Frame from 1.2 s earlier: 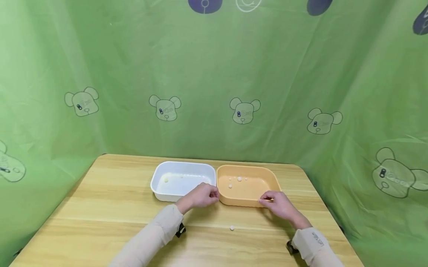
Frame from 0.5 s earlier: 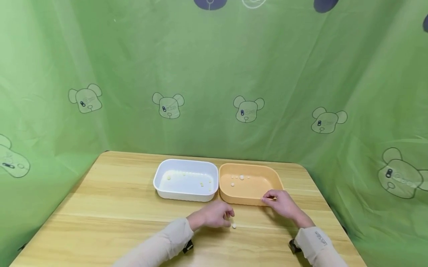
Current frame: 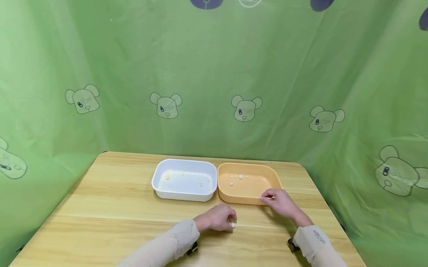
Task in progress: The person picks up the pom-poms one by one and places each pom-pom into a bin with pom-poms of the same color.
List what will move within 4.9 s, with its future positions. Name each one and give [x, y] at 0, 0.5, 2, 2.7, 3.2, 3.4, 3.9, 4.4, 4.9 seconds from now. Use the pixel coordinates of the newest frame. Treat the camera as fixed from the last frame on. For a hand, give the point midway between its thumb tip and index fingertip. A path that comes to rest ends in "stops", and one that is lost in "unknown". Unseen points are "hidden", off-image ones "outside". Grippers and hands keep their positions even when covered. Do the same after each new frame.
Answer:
small white pom-pom: [233, 225] [234, 224] [232, 214] [233, 211] [234, 212] [234, 212] [235, 207] [233, 192] [234, 185]
left hand: [244, 225] [245, 225] [242, 215] [244, 213] [245, 213] [245, 213] [246, 208] [245, 193] [245, 186]

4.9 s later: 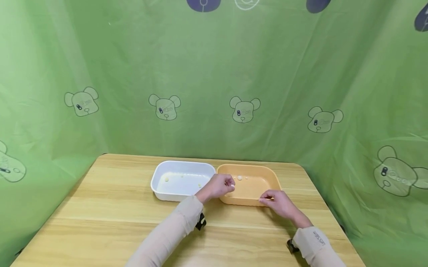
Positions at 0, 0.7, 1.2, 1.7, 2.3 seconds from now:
small white pom-pom: [233, 186] [240, 185] [244, 186] hidden hidden
left hand: [244, 187] [251, 186] [254, 187] [255, 184] [226, 190]

